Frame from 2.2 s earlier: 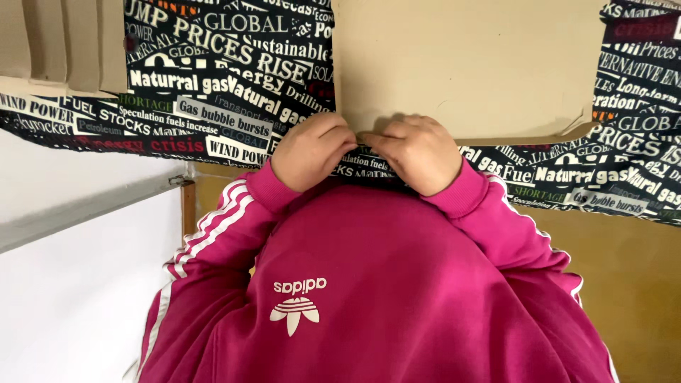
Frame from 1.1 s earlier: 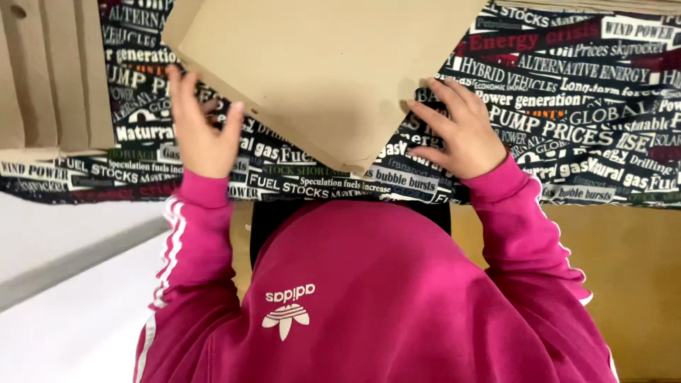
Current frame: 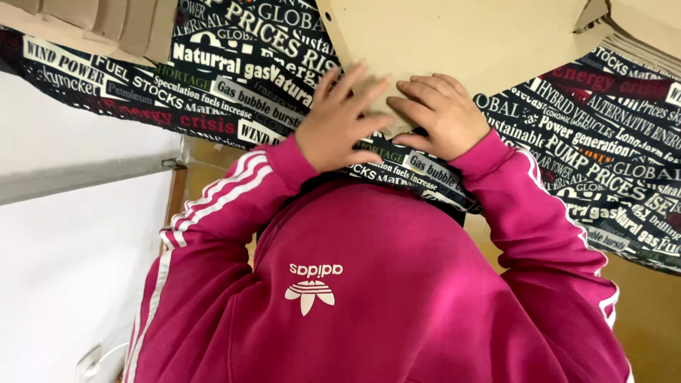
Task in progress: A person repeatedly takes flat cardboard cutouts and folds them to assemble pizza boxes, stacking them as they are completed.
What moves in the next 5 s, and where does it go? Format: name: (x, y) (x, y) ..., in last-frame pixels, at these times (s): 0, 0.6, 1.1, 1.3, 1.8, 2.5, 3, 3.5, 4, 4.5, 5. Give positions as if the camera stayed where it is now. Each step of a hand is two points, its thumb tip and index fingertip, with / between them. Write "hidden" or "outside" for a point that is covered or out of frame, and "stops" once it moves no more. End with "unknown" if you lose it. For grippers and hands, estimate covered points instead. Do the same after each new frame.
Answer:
cardboard pizza box lid with holes: (447, 32) (450, 42) (452, 69) (457, 68) (451, 77) (404, 54) (471, 83) (461, 84) (459, 89) (473, 86) (442, 83)
left hand: (381, 151)/(384, 116) (359, 131)/(353, 125) (345, 146)/(336, 144) (357, 147)/(347, 145) (357, 156)/(351, 126) (285, 44)/outside (353, 153)/(358, 136) (343, 147)/(339, 145) (341, 148)/(337, 148) (359, 147)/(353, 146) (334, 127)/(332, 125)
right hand: (391, 142)/(394, 98) (378, 124)/(378, 116) (367, 151)/(364, 143) (362, 150)/(360, 142) (456, 138)/(454, 119) (436, 130)/(437, 120) (386, 150)/(386, 144) (379, 155)/(380, 148) (382, 160)/(380, 155) (376, 157)/(371, 149) (538, 131)/(526, 116)

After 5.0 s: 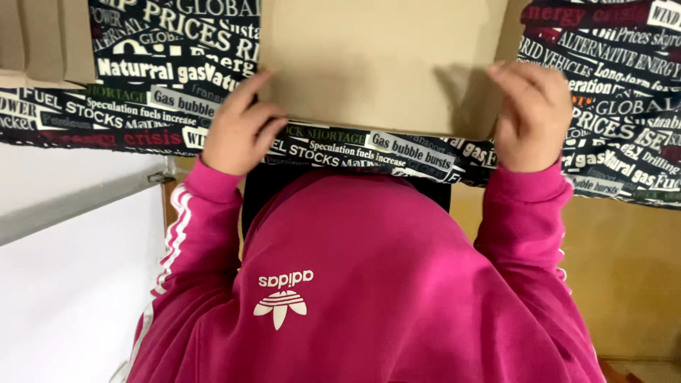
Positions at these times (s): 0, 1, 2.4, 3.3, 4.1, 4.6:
cardboard pizza box lid with holes: (385, 48) (423, 25) (408, 36) outside outside outside
left hand: (285, 117)/(282, 115) (310, 140)/(306, 111) (314, 131)/(309, 114) outside (294, 101)/(290, 90) (297, 101)/(294, 95)
right hand: (498, 83)/(481, 68) (340, 131)/(343, 122) (335, 134)/(329, 127) (496, 127)/(506, 107) outside outside

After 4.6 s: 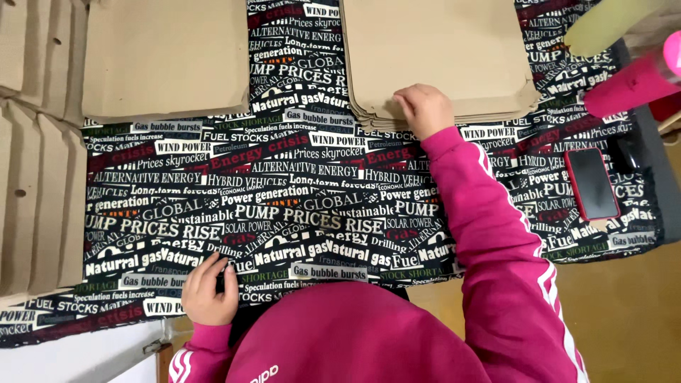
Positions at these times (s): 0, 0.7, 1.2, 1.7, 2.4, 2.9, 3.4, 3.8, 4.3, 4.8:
cardboard pizza box base tray: (436, 48) (431, 44) (386, 147) (359, 216) (369, 222) (366, 226) (379, 203) (371, 206) (366, 208) (361, 215)
left hand: (227, 265)/(226, 261) (230, 270)/(227, 266) (259, 266)/(251, 249) (297, 300)/(294, 273) (317, 274)/(312, 273) (279, 235)/(282, 224) (286, 127)/(284, 117) (274, 153)/(280, 141) (266, 177)/(268, 164) (261, 178)/(264, 162)
right hand: (396, 100)/(396, 101) (400, 99)/(399, 96) (354, 207)/(357, 205) (336, 274)/(339, 272) (321, 276)/(322, 270) (357, 303)/(352, 287) (441, 285)/(435, 303) (432, 253)/(438, 266) (454, 242)/(496, 227) (496, 240)/(501, 234)

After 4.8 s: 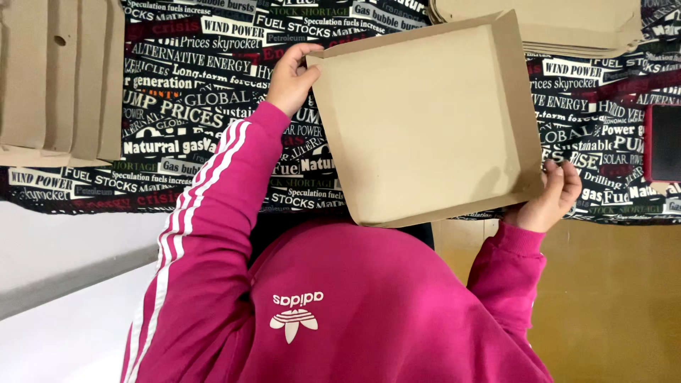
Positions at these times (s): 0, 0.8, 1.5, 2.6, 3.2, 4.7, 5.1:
cardboard pizza box base tray: (426, 122) (426, 92) (447, 98) (455, 111) (457, 101) (403, 121) (334, 111)
left hand: (317, 69)/(323, 50) (301, 94)/(285, 61) (323, 156)/(339, 139) (349, 160)/(348, 160) (350, 172)/(348, 170) (319, 42)/(330, 28) (249, 22)/(256, 12)
right hand: (559, 171)/(566, 166) (582, 72)/(577, 60) (402, 183)/(397, 173) (406, 187)/(398, 179) (534, 121)/(545, 100) (484, 60)/(496, 30) (421, 40)/(430, 13)

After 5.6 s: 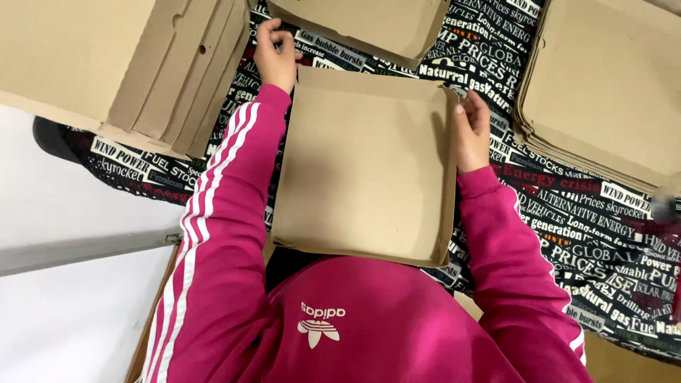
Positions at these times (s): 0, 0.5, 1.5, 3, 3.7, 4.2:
cardboard pizza box lid with holes: (360, 19) (361, 7) (388, 11) (372, 69) (361, 136) (367, 152)
cardboard pizza box base tray: (367, 168) (365, 147) (365, 147) (365, 147) (365, 147) hidden
left hand: (288, 34)/(280, 22) outside (300, 24)/(270, 5) (298, 32)/(299, 29) (290, 69)/(290, 42) (286, 92)/(271, 60)
right hand: (458, 109)/(469, 91) (439, 35)/(444, 42) (464, 45)/(479, 27) (460, 65)/(465, 53) (443, 117)/(458, 87) (447, 133)/(461, 100)

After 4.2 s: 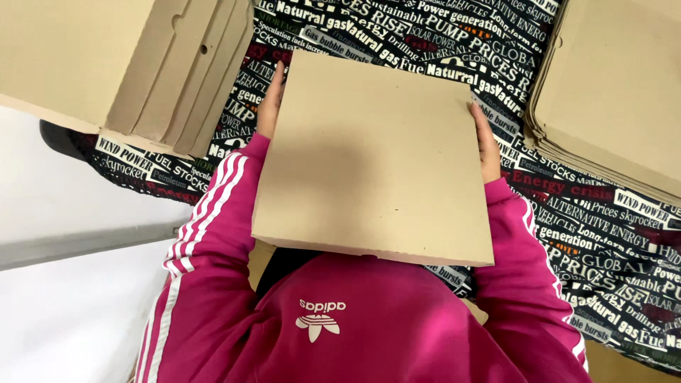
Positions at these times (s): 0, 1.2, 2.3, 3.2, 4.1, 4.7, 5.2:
cardboard pizza box lid with holes: (375, 157) (368, 157) (405, 142) (410, 152) stops
left hand: (293, 94)/(279, 61) (282, 87)/(281, 72) (341, 225)/(303, 155) (326, 214)/(307, 180) (302, 196)/(294, 170) (301, 195)/(298, 178) (312, 182)/(296, 159)
right hand: (459, 140)/(475, 106) (463, 154)/(471, 121) (444, 254)/(508, 212) (456, 242)/(502, 220) (460, 242)/(491, 223) (461, 241)/(490, 224) (450, 247)/(481, 218)

